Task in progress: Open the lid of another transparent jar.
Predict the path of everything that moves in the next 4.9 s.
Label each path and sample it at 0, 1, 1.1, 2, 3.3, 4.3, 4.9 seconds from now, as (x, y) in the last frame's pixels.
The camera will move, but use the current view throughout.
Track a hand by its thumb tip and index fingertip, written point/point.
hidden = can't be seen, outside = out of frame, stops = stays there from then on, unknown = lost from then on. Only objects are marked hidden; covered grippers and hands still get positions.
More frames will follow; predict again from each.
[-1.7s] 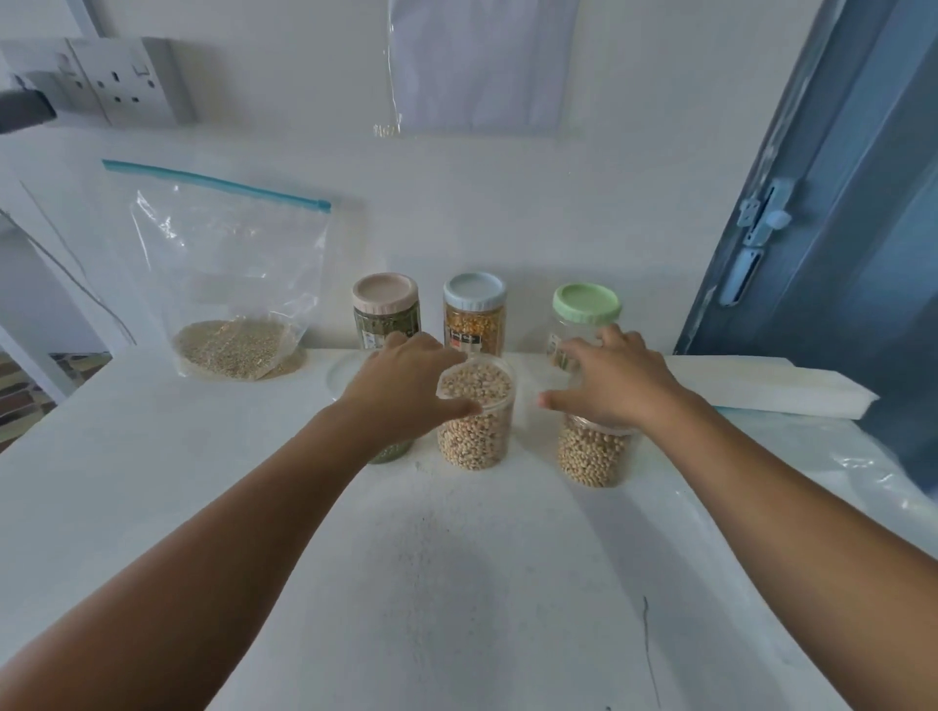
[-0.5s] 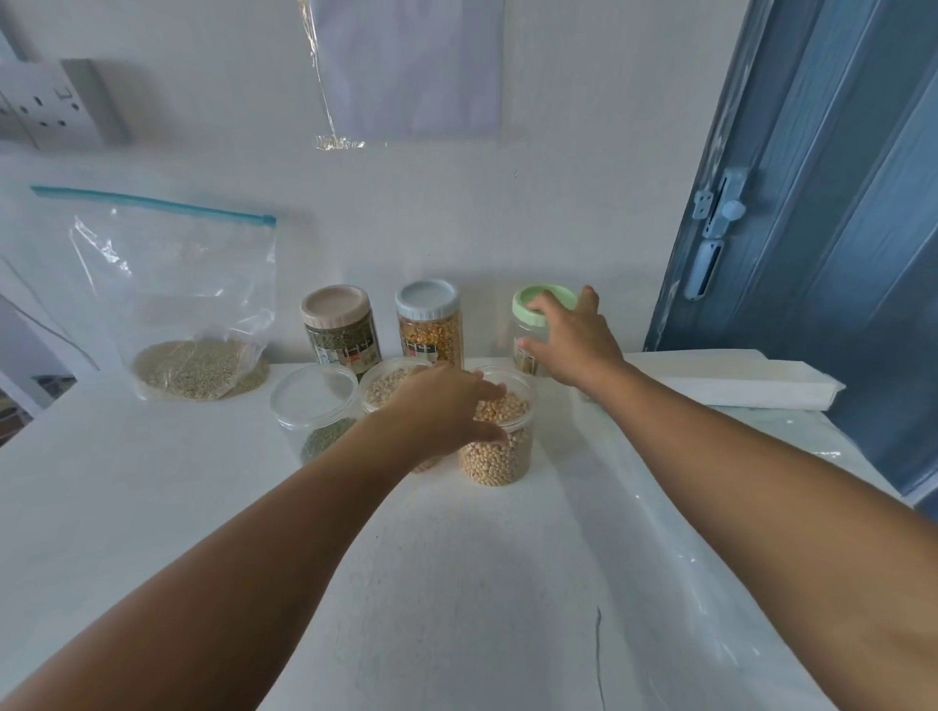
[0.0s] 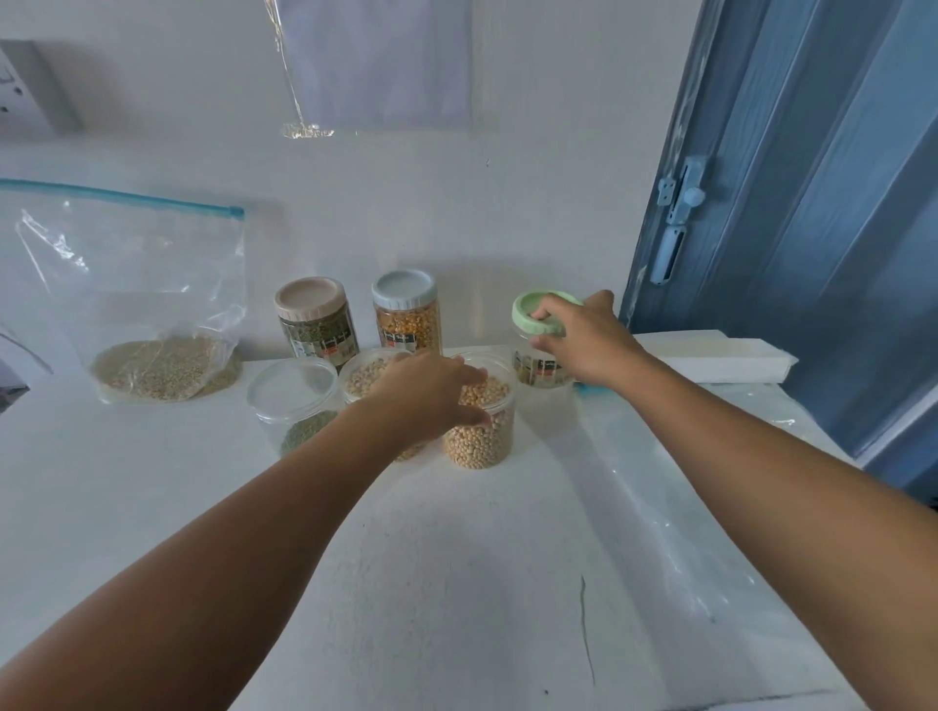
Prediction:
transparent labeled jar: (542, 353) (334, 491) (271, 499) (186, 475) (198, 478) (198, 470) (199, 467)
light green jar lid: (545, 311) (333, 431) (263, 436) (201, 418) (206, 417) (211, 389) (356, 449)
left hand: (493, 418)/(488, 369) (352, 531)/(326, 418) (296, 512)/(259, 421) (210, 495)/(183, 395) (213, 492)/(189, 386) (210, 496)/(192, 389) (202, 502)/(193, 391)
right hand: (536, 334)/(538, 322) (323, 491)/(317, 457) (252, 499)/(247, 464) (129, 471)/(173, 383) (116, 469)/(154, 406) (132, 460)/(160, 345) (282, 512)/(348, 422)

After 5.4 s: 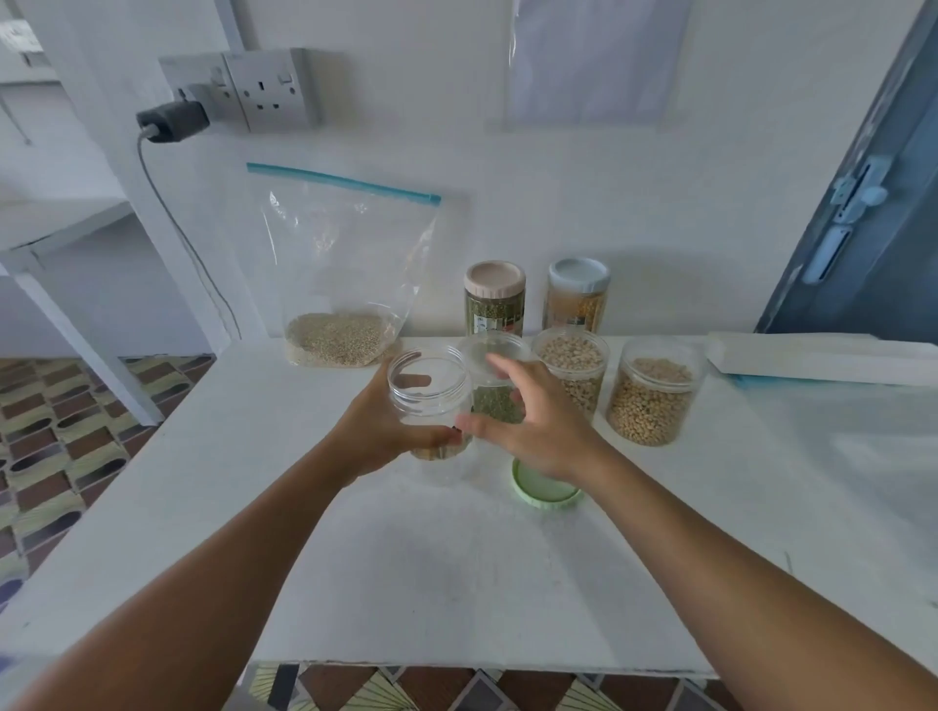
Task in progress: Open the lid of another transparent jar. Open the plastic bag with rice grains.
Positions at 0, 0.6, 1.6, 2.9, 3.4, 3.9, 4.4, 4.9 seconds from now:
transparent labeled jar: (434, 419) (400, 413) stops
zip plastic bag of rice grains: (344, 271) (344, 271) (343, 271) (345, 282) (328, 283) (316, 284) (313, 292) (306, 291)
left hand: (464, 441)/(430, 359) (347, 435)/(345, 338) (421, 195)/(420, 188) (339, 219)/(316, 225) (337, 224)/(331, 245) (262, 227)/(263, 242) (254, 222)/(262, 251) (185, 203)/(195, 205)
right hand: (458, 417)/(489, 352) (398, 318)/(420, 301) (423, 210)/(424, 209) (413, 235)/(413, 238) (345, 236)/(354, 242) (335, 243)/(310, 243) (332, 237)/(300, 245) (352, 191)/(345, 187)

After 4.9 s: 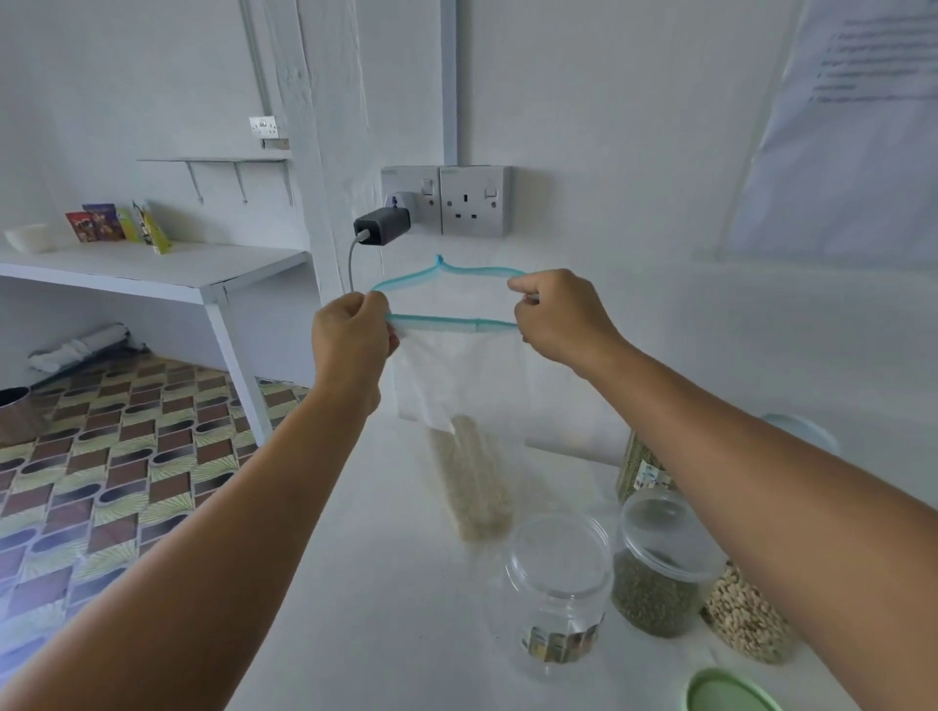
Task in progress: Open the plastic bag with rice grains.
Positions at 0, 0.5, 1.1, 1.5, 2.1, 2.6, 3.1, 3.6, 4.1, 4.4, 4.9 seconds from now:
zip plastic bag of rice grains: (462, 399) (474, 439) (483, 453) (489, 451) (470, 434) (481, 437) (477, 422) stops
left hand: (380, 309)/(389, 314) (467, 342)/(470, 377) (419, 456)/(431, 454) (436, 485)/(440, 472) (363, 465)/(378, 446) (385, 455)/(388, 434) (353, 431)/(361, 417) (353, 409)/(336, 397) (348, 413)/(327, 396) (350, 404)/(330, 400) (342, 394)/(330, 387)
right hand: (543, 315)/(531, 305) (484, 297)/(460, 294) (525, 367)/(482, 380) (532, 357)/(490, 358) (546, 352)/(508, 353) (554, 358)/(516, 358) (567, 354)/(529, 348) (576, 355)/(543, 349) (580, 363)/(547, 354) (584, 371)/(552, 362) (590, 367)/(559, 356)

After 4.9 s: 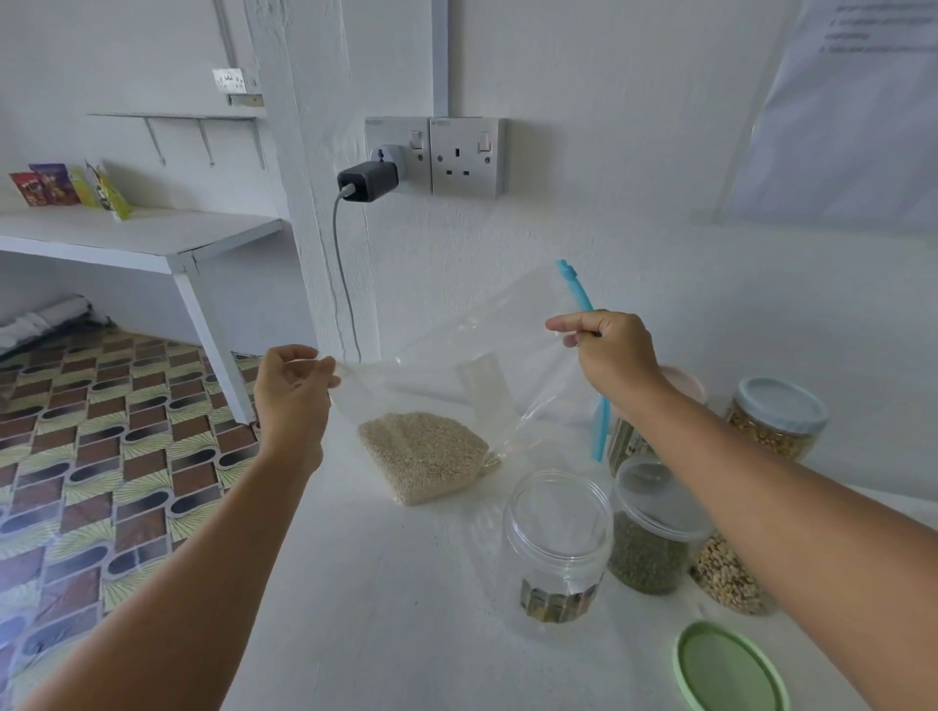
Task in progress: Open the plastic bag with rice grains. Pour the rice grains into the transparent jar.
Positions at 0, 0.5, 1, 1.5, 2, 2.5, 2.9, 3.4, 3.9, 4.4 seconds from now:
zip plastic bag of rice grains: (478, 393) (474, 395) (473, 397) (480, 404) (467, 406) (468, 395) (463, 406) (434, 334) (415, 333) (436, 360)
left hand: (328, 361)/(315, 354) (332, 363)/(299, 364) (397, 441)/(406, 429) (390, 422)/(386, 407) (388, 435)/(397, 414) (380, 417)/(379, 398) (389, 452)/(389, 426) (329, 366)/(326, 346) (281, 340)/(279, 325) (314, 351)/(289, 322)
right hand: (586, 332)/(554, 321) (583, 335)/(550, 325) (562, 342)/(532, 337) (575, 379)/(547, 372) (550, 386)/(519, 375) (546, 380)/(520, 369) (535, 386)/(508, 375) (533, 302)/(508, 279) (536, 319)/(516, 288) (558, 355)/(539, 324)

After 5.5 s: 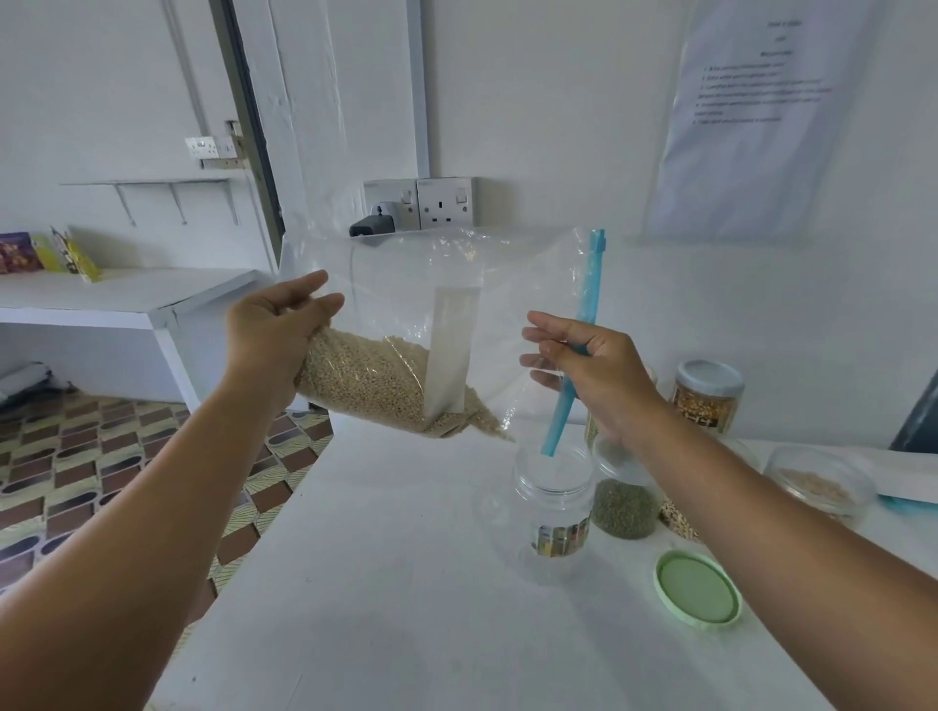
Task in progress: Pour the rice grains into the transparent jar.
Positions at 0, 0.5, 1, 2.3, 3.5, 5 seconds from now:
zip plastic bag of rice grains: (447, 334) (444, 324) (446, 332) (446, 315) (449, 320) (449, 309)
left hand: (343, 300)/(325, 277) (331, 272)/(317, 249) (334, 264)/(322, 246) (335, 235)/(325, 214) (348, 233)/(332, 201) (347, 204)/(333, 177)

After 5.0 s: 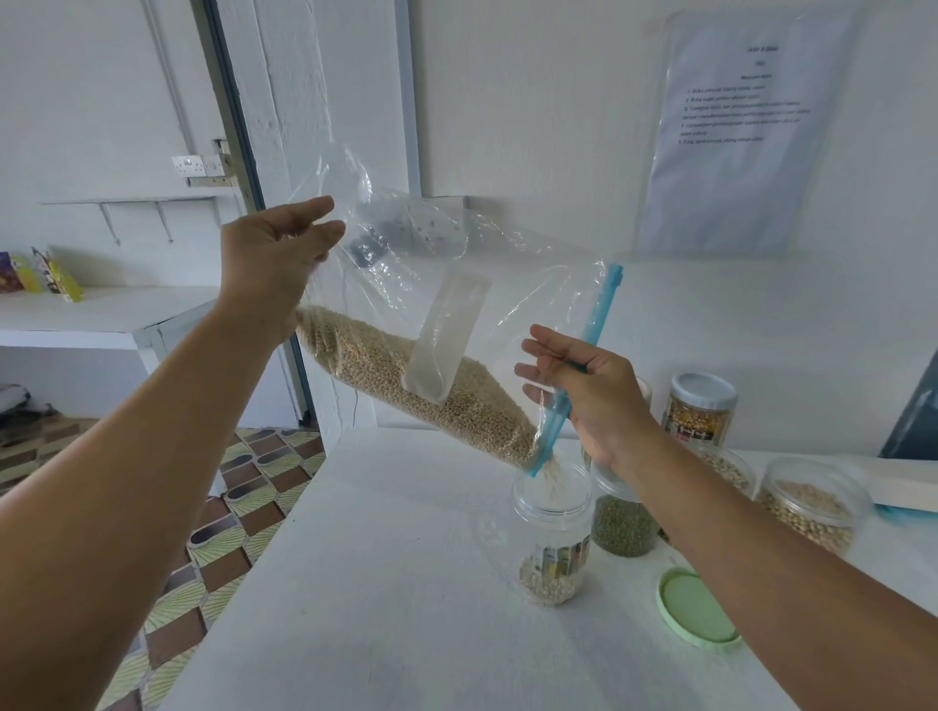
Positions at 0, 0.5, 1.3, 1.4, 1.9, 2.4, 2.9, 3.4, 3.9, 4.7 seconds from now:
left hand: (341, 227)/(328, 201) (343, 219)/(330, 194) (347, 215)/(336, 190) (347, 215)/(335, 188) (349, 212)/(339, 187) (359, 220)/(345, 193) (360, 221)/(344, 192) (363, 214)/(348, 185) (366, 214)/(352, 185) (367, 208)/(355, 181)

